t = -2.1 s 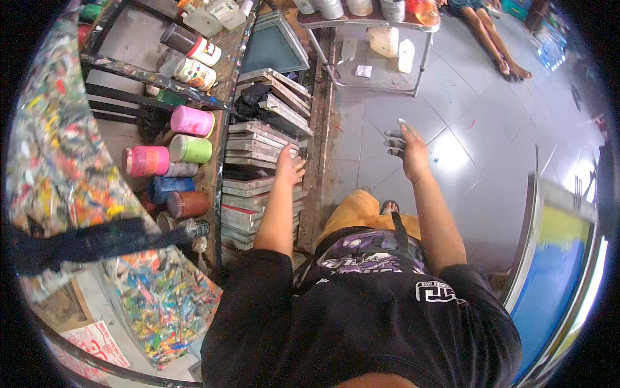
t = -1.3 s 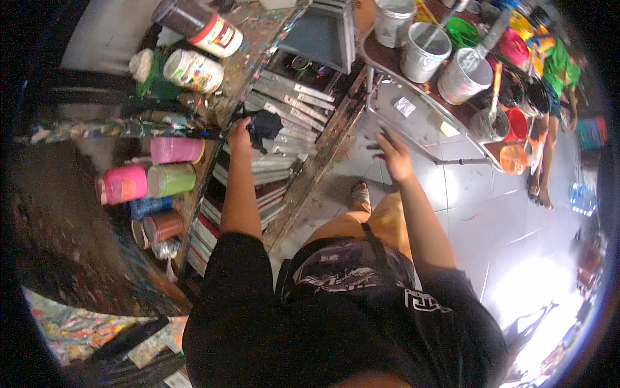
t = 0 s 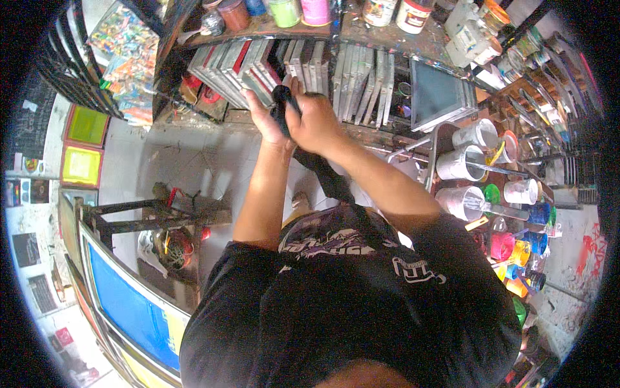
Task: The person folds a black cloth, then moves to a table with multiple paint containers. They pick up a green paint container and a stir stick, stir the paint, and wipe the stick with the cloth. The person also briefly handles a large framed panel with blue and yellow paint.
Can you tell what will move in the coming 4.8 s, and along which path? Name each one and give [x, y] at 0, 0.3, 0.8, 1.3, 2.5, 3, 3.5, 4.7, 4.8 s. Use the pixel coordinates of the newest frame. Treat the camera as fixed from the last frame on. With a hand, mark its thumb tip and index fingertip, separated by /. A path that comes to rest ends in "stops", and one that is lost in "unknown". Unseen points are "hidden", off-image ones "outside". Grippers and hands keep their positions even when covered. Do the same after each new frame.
black cloth: [283, 109] [286, 90] [242, 90] [252, 103] [237, 124] [236, 112] [247, 105] [237, 102] [238, 100]
left hand: [242, 92]/[282, 72] [220, 96]/[290, 69] [253, 82]/[273, 80] [245, 86]/[255, 80] [262, 100]/[256, 101] [207, 106]/[270, 77] [221, 115]/[276, 94] [222, 115]/[277, 95] [242, 116]/[282, 103]
right hand: [287, 104]/[291, 104] [292, 64]/[299, 65] [279, 107]/[263, 85] [282, 84]/[278, 83] [270, 112]/[265, 114] [259, 132]/[260, 124] [275, 101]/[275, 100] [252, 98]/[262, 102] [254, 91]/[262, 97]

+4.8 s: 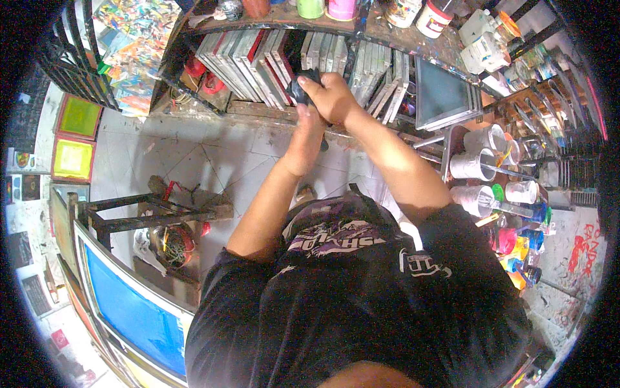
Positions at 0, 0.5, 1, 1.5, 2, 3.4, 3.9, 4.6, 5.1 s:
black cloth: [303, 87] [312, 103] [379, 41] [314, 59] [276, 78] [363, 93] [355, 102] [385, 95] [362, 58]
left hand: [298, 105]/[329, 96] [269, 131]/[317, 110] [296, 85]/[309, 87] [324, 67]/[325, 59] [243, 61]/[270, 46] [376, 98]/[381, 78] [381, 113]/[386, 100] [397, 115]/[401, 99] [382, 64]/[379, 52]
right hand: [299, 79]/[303, 87] [300, 60]/[299, 75] [383, 26]/[373, 19] [336, 94]/[332, 84] [399, 61]/[342, 50] [429, 40]/[396, 21] [415, 24]/[377, 16] [439, 14]/outside [448, 12]/outside

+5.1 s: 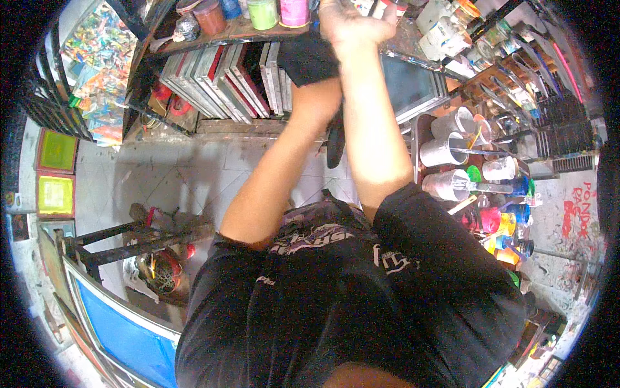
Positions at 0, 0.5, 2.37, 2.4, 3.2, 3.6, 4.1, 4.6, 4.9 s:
black cloth: [310, 62] [319, 88] [234, 91] [239, 94] [206, 41] [267, 85] [283, 99] [303, 84] [300, 72]
left hand: [330, 65]/[327, 53] [334, 93]/[325, 68] [252, 77]/[254, 74] [248, 77]/[251, 72] [224, 36]/[219, 21] [275, 107]/[266, 77] [290, 124]/[287, 118] [296, 111]/[301, 115] [192, 109]/[266, 76]
right hand: [393, 2]/outside [386, 1]/outside [275, 143]/[268, 83] [285, 137]/[273, 77] [255, 149]/[237, 79] [274, 89]/[260, 80] [290, 86]/[287, 90] [313, 59]/[317, 73] [320, 67]/[315, 52]

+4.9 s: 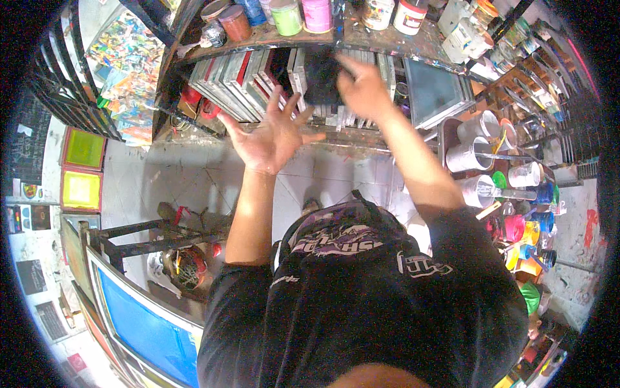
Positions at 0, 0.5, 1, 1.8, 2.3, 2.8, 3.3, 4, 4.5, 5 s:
black cloth: [322, 78] [299, 114] [314, 131] [294, 120] [302, 133] [281, 133] [294, 135] [290, 136] [294, 138] [300, 135]
left hand: [218, 115]/[289, 82] [313, 108]/[301, 106] [284, 113]/[297, 116] [289, 114]/[291, 106] [276, 117]/[306, 124] [268, 131]/[265, 116] [297, 136]/[290, 121] [286, 128]/[282, 120] [284, 119]/[276, 116] [295, 117]/[292, 119]
right hand: [341, 73]/[335, 58] [306, 92]/[302, 99] [343, 76]/[310, 86] [304, 199]/[281, 156] [328, 188]/[296, 163] [325, 160]/[310, 121] [316, 164]/[300, 127] [314, 163]/[294, 124] [313, 171]/[298, 121] [316, 179]/[308, 124]

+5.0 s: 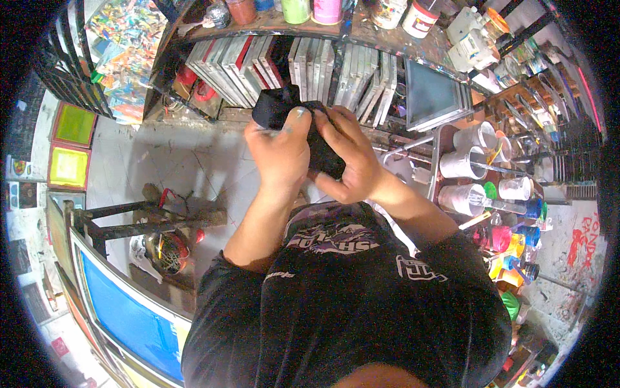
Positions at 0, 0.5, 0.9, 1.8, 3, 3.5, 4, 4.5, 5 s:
black cloth: [305, 126] [300, 122] [295, 123] [303, 105] [342, 124] [318, 129] [294, 105] [298, 130] [312, 136]
left hand: [302, 106]/[298, 109] [295, 98]/[294, 100] [269, 98]/[268, 92] [349, 113]/[343, 117] [332, 108]/[320, 85] [333, 132]/[313, 84] [319, 131]/[313, 97] [318, 129]/[278, 83] [334, 134]/[286, 85]
right hand: [315, 173]/[315, 116] [307, 180]/[303, 125] [377, 118]/[359, 119] [378, 79]/[333, 58] [375, 104]/[362, 88] [332, 135]/[320, 128] [321, 119]/[311, 121] [324, 132]/[304, 120] [336, 101]/[322, 108]

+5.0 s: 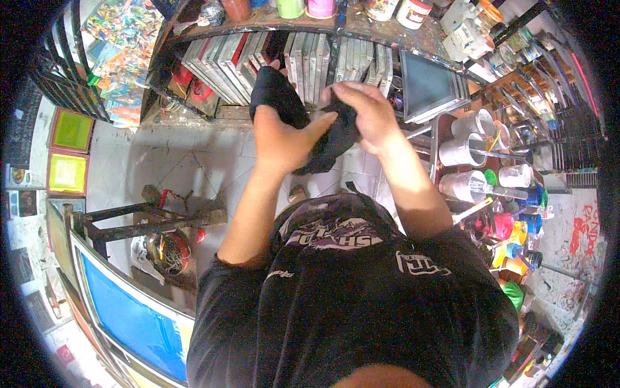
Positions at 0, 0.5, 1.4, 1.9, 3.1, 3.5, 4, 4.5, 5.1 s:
black cloth: [310, 121] [304, 106] [335, 104] [318, 106] [361, 116] [333, 105] [358, 113] [331, 122] [330, 123]
left hand: [332, 119]/[283, 73] [280, 92]/[290, 69] [337, 101]/[339, 91] [312, 96]/[316, 95] [335, 175]/[341, 95] [353, 153]/[347, 100] [348, 191]/[360, 114] [335, 189]/[342, 166] [335, 193]/[344, 165]
right hand: [333, 86]/[319, 93] [450, 57]/[384, 39] [394, 87]/[342, 40] [323, 137]/[324, 76] [382, 81]/[367, 87] [317, 108]/[324, 84] [359, 88]/[354, 78] [327, 116]/[316, 118] [319, 107]/[312, 114]

